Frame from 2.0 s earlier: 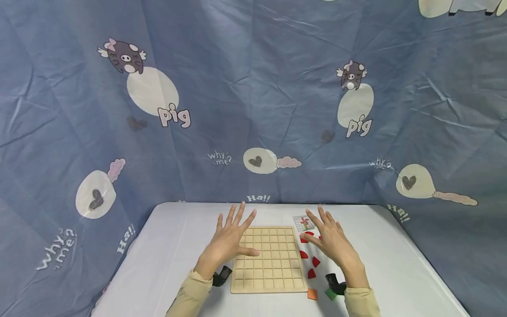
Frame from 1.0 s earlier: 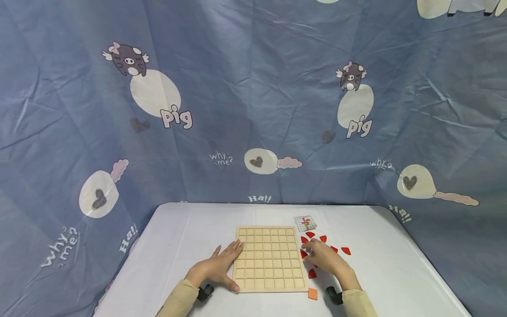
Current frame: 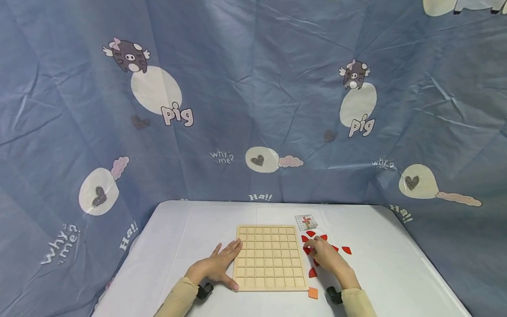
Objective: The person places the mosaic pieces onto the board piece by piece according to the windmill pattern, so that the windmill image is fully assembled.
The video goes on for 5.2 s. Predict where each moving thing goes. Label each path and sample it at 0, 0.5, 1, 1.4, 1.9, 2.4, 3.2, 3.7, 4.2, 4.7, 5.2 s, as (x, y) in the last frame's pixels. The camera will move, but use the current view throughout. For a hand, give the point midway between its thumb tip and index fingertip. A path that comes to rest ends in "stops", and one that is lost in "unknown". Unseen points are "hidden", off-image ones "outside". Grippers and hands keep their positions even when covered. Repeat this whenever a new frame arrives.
red quarter-circle mosaic piece: (307, 250) (307, 250) (308, 250) (308, 249) (309, 250) (308, 250) (300, 242) (289, 236) (276, 234) (270, 237) (268, 237)
right hand: (301, 251) (302, 252) (303, 251) (304, 250) (304, 251) (303, 251) (296, 242) (284, 236) (272, 234) (266, 236) (265, 236)

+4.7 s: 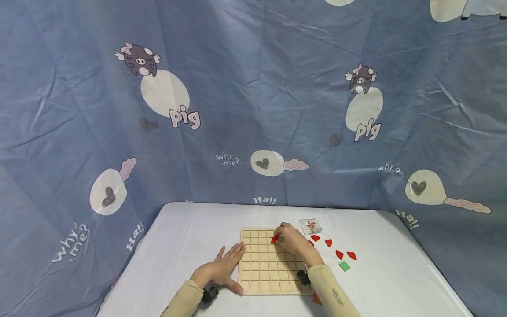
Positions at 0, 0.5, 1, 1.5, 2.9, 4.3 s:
right hand: (270, 239) (270, 239) (268, 240) (268, 240) (269, 239) (306, 238)

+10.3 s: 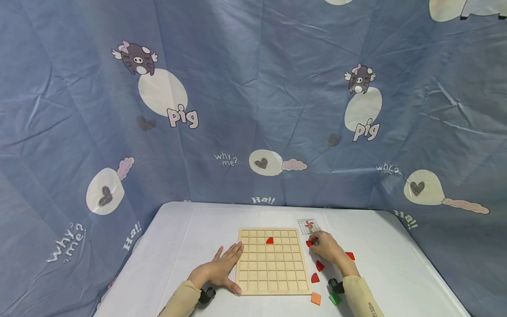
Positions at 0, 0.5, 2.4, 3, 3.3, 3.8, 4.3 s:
red quarter-circle mosaic piece: (310, 243) (307, 241) (270, 248) stops
right hand: (305, 245) (301, 243) (265, 249) (265, 248) (265, 247) (265, 246) (277, 240)

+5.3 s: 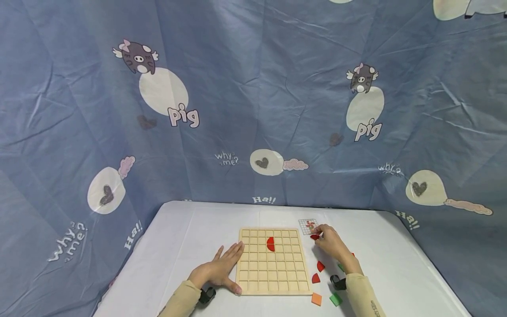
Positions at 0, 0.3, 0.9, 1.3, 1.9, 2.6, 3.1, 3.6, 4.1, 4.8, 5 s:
red quarter-circle mosaic piece: (314, 237) (314, 237) (314, 237) (314, 240) (315, 242) (315, 243) (315, 243) (307, 242) (295, 242) (282, 247) (281, 247)
right hand: (310, 237) (311, 237) (309, 239) (310, 242) (311, 242) (311, 243) (310, 244) (304, 242) (291, 242) (277, 246) (276, 247)

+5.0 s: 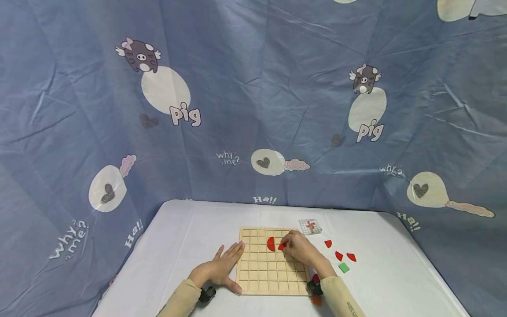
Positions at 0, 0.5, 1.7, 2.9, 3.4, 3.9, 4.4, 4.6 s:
right hand: (277, 247) (275, 248) (275, 247) (323, 235) (324, 239) (321, 243) stops

